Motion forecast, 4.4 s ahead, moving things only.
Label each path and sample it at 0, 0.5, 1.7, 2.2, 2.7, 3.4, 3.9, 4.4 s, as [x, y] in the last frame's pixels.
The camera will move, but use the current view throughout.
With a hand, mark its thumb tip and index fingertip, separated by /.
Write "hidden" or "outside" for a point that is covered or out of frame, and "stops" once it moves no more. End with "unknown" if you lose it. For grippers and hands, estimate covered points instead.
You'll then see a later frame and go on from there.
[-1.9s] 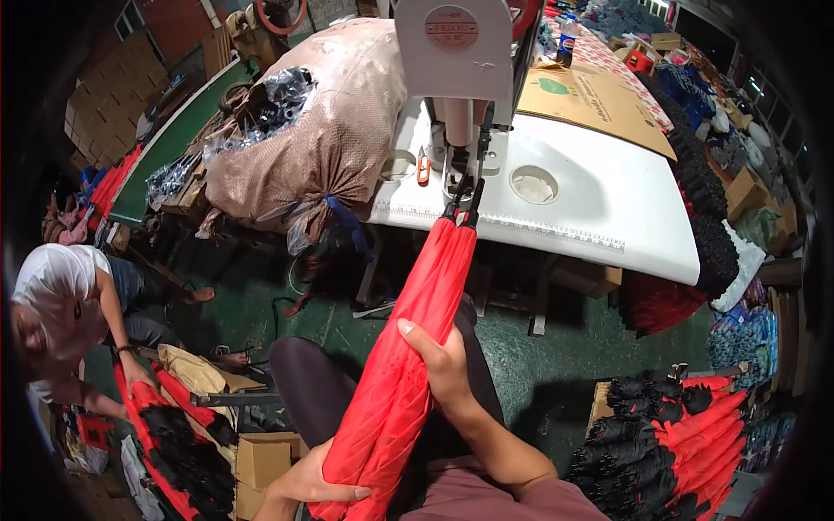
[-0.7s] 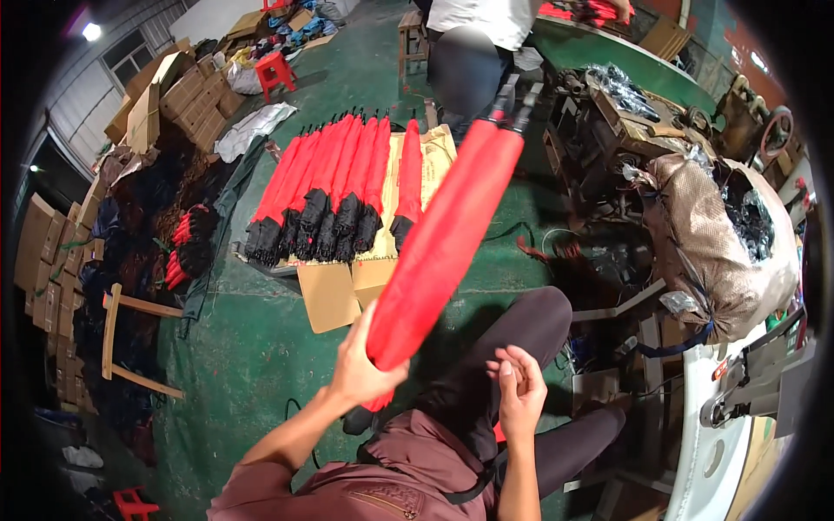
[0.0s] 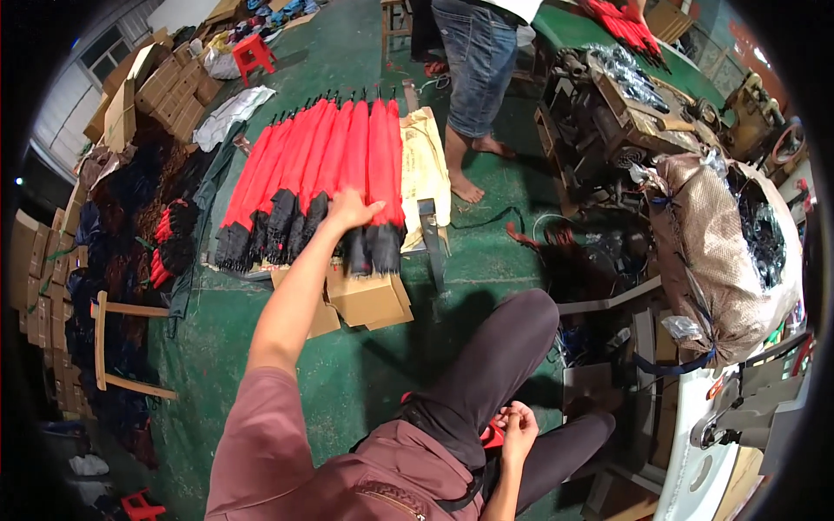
pair of red and black umbrellas: [366, 182] [388, 184] hidden hidden hidden hidden hidden hidden
left hand: [380, 203]/[362, 185] [406, 208]/[396, 195] [550, 395]/[555, 394] [528, 399]/[536, 390] [528, 394]/[534, 387] [541, 408]/[544, 401] stops
right hand: [518, 408]/[514, 405] [509, 408]/[507, 406] [537, 473]/[546, 463] outside outside outside outside unknown

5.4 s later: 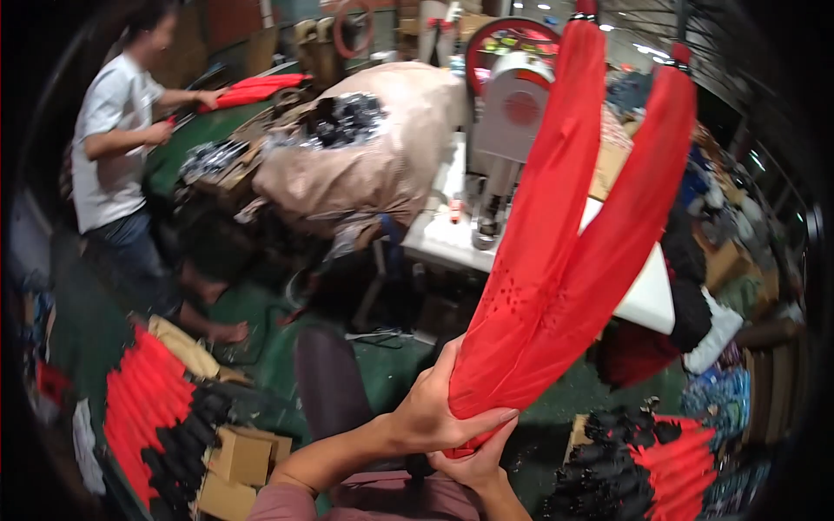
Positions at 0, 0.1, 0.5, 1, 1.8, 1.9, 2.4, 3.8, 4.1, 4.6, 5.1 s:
pair of red and black umbrellas: [534, 326] [514, 314] [438, 301] [431, 301] [417, 292] [409, 277] [378, 365] [414, 358] [418, 359] [424, 356] hidden
left hand: [512, 419]/[488, 333] [482, 421]/[456, 337] [441, 410]/[412, 347] [429, 407]/[423, 360] [433, 407]/[406, 362] [424, 398]/[395, 349] [343, 481]/[342, 420] [384, 455]/[386, 402] [377, 463]/[382, 410] unknown
right hand: [433, 446]/[510, 398] [418, 451]/[480, 389] [471, 370]/[447, 334] [443, 349]/[425, 334] [397, 346]/[400, 318] [390, 325]/[392, 300] [384, 331]/[373, 323] unknown

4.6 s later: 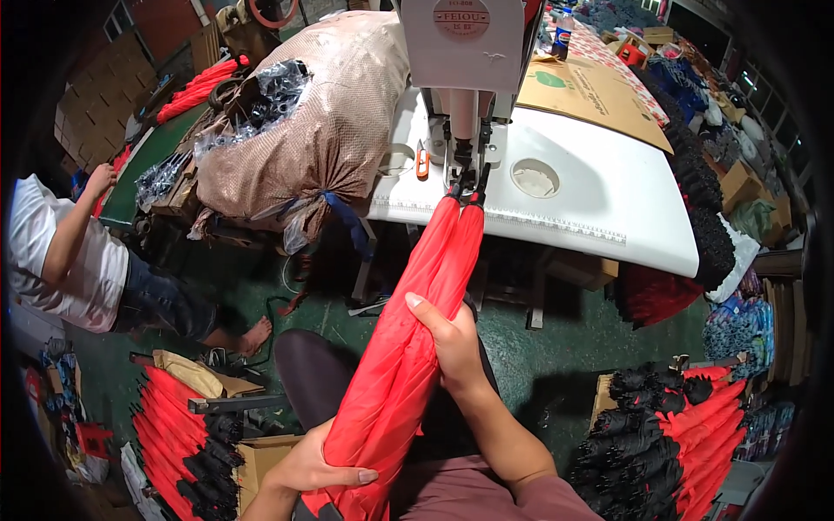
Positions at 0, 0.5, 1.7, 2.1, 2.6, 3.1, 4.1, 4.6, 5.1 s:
pair of red and black umbrellas: [399, 358] hidden [344, 406] [254, 416] [217, 465] [189, 435] [193, 422] stops

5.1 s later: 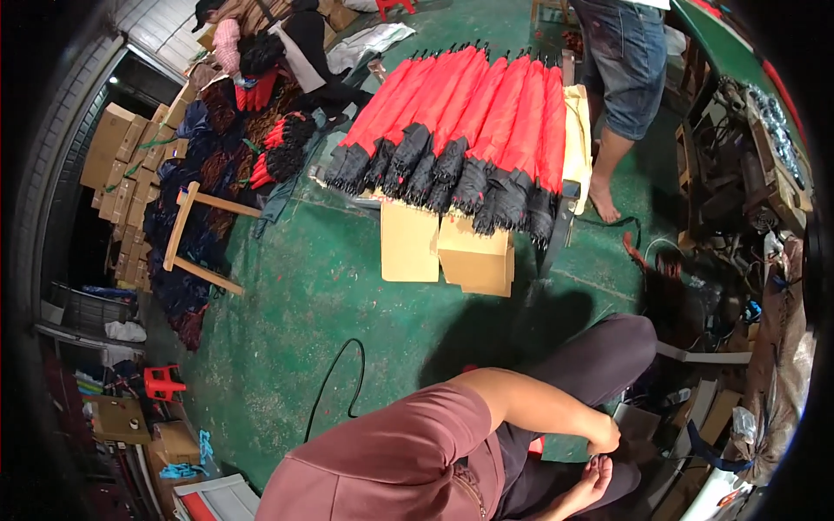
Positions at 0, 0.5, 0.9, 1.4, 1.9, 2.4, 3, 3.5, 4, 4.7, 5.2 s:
left hand: [584, 448]/[590, 445] [595, 450]/[596, 447] [602, 447]/[603, 445] [597, 433]/[601, 431] [607, 430]/[614, 420] [605, 424]/[611, 415] [605, 431]/[606, 425] [600, 433]/[600, 433] [597, 433]/[597, 433] [592, 435]/[593, 434] outside
right hand: [602, 468]/[608, 459] [595, 468]/[601, 459] [586, 474]/[598, 465] outside outside outside outside outside outside unknown

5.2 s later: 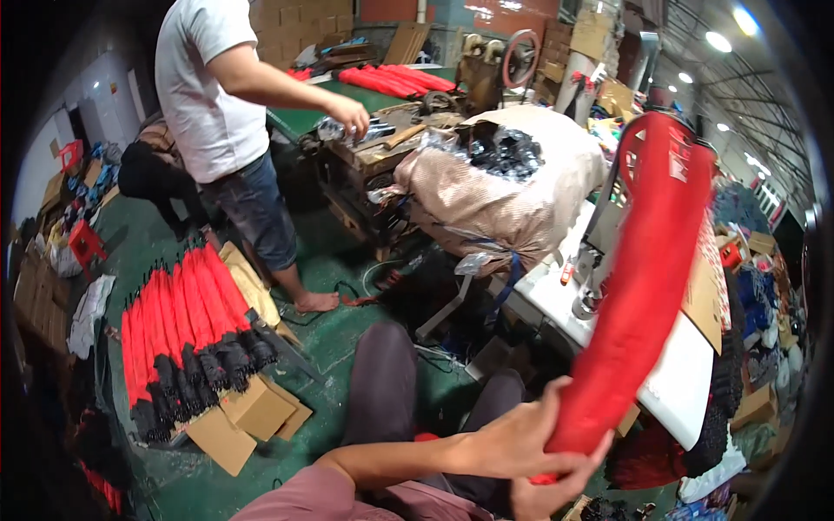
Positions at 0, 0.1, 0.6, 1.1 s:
pair of red and black umbrellas: [619, 352] [582, 337] [521, 331] [554, 357]
left hand: [587, 454]/[586, 400] [571, 438]/[554, 381] [503, 420]/[504, 368] [502, 447]/[513, 403]
right hand: [538, 447]/[621, 436] [507, 443]/[587, 425] [514, 408]/[531, 374] [549, 388]/[526, 359]

